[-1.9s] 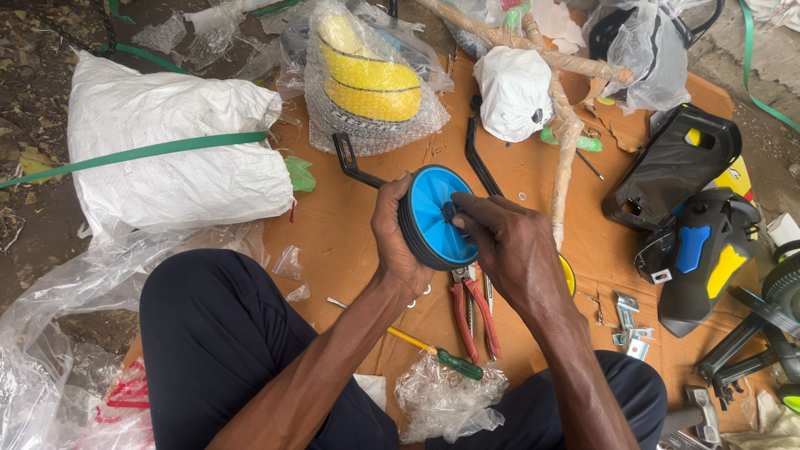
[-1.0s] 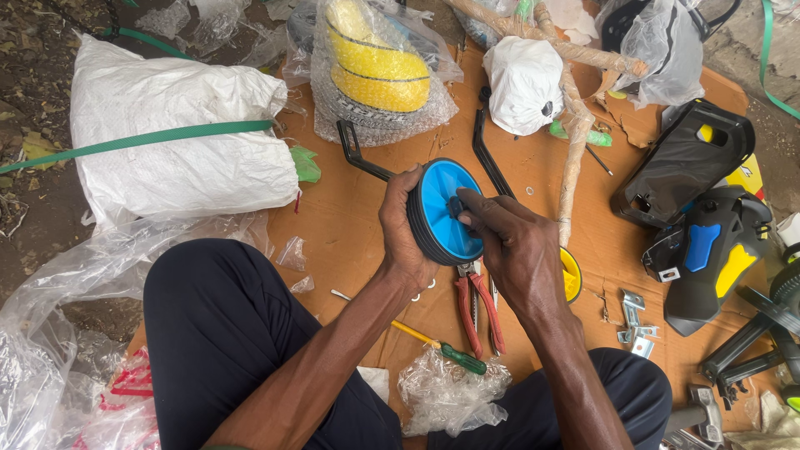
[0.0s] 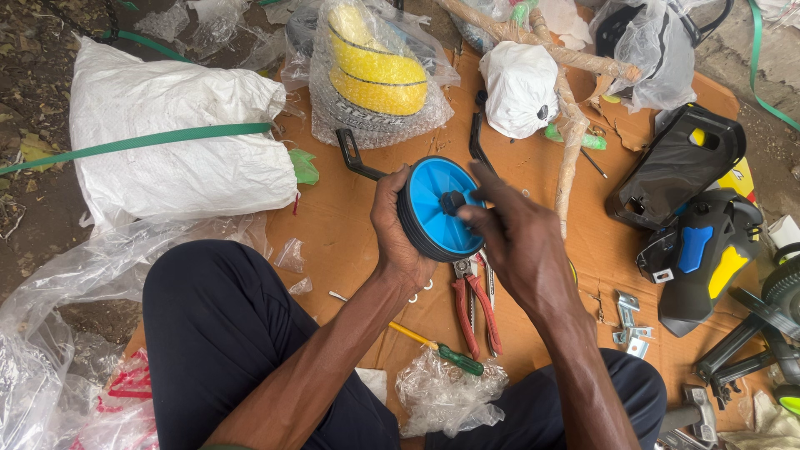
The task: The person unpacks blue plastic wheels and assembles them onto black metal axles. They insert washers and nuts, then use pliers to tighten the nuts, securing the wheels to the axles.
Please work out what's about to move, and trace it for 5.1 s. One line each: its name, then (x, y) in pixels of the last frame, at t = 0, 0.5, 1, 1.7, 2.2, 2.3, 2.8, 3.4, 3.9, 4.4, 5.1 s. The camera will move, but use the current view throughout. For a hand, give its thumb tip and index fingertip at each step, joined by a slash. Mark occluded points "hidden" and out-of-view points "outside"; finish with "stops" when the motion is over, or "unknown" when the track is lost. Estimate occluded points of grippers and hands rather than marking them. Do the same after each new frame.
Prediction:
blue training wheel on black bracket: (442, 209) (426, 195) (426, 205) (432, 210) (429, 198) (431, 204) (433, 202) (438, 207) (489, 343) (512, 230) outside
red-handled pliers: (472, 302) (466, 292) (529, 258) (516, 238) (607, 267) (464, 269) (551, 250) (480, 259) (458, 296) stops
left hand: (395, 168)/(432, 175) (367, 160)/(396, 153) (381, 166)/(416, 165) (390, 171)/(425, 171) (410, 185)/(379, 140) (413, 185)/(389, 146) (406, 183)/(397, 148) (414, 192)/(407, 165) (528, 319)/(547, 330) (516, 212)/(549, 219) (473, 212)/(482, 213)
right hand: (473, 210)/(484, 166) (447, 322)/(479, 303) (507, 297)/(546, 251) (486, 277)/(515, 235) (506, 283)/(559, 254) (447, 309)/(474, 260) (494, 287)/(531, 252) (462, 298)/(482, 273) (562, 294)/(592, 249) (526, 327)/(547, 343) (753, 368)/outside

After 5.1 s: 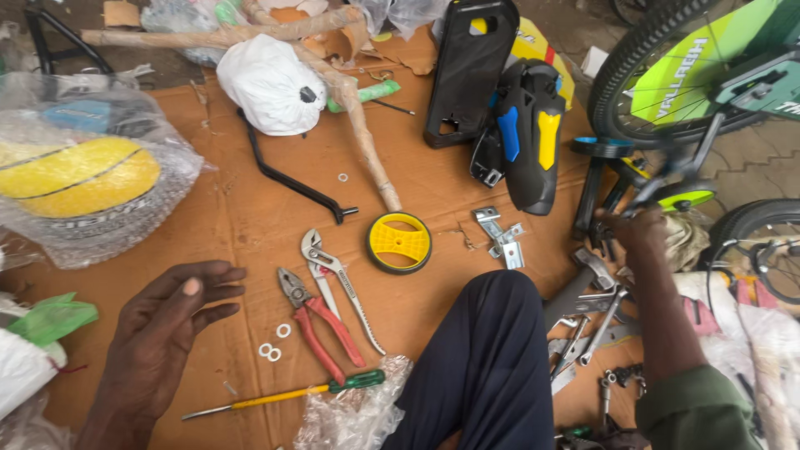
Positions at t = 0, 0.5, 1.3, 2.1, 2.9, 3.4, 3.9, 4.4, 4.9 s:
yellow bicycle saddle in bubble wrap: (78, 179) (78, 179) (30, 216) (98, 248) (116, 272) (173, 264) (191, 257) (206, 255) (208, 262)
bent black metal axle bracket: (281, 179) (281, 179) (281, 179) (267, 184) (300, 287) (243, 296) stops
left hand: (193, 285)/(222, 269) (121, 276)/(127, 275) outside/(54, 263) (74, 292)/outside (62, 246)/outside (175, 242)/(143, 226) (147, 227)/(150, 244) (168, 247)/(161, 249) (192, 259)/(172, 266)
right hand: (594, 211)/(643, 208) (536, 212)/(548, 208) (92, 253)/(82, 224) (259, 200)/(267, 169) (280, 289)/(279, 268) (123, 225)/(147, 175) (124, 194)/(142, 194) (193, 206)/(193, 203) (201, 270)/(196, 250)

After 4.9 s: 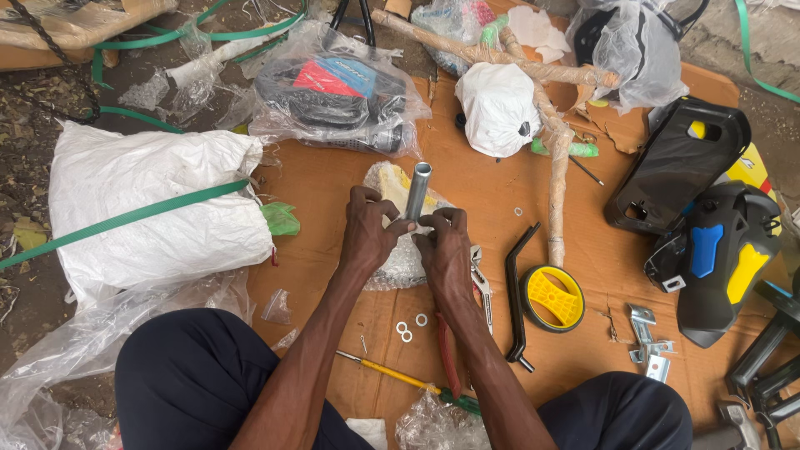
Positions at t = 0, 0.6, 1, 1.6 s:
left hand: (413, 225)/(394, 222) (400, 220)/(408, 205) (398, 210)/(395, 208) (385, 223)/(398, 207)
right hand: (420, 237)/(424, 220) (407, 226)/(417, 220) (414, 240)/(418, 217) (442, 319)/(443, 314)

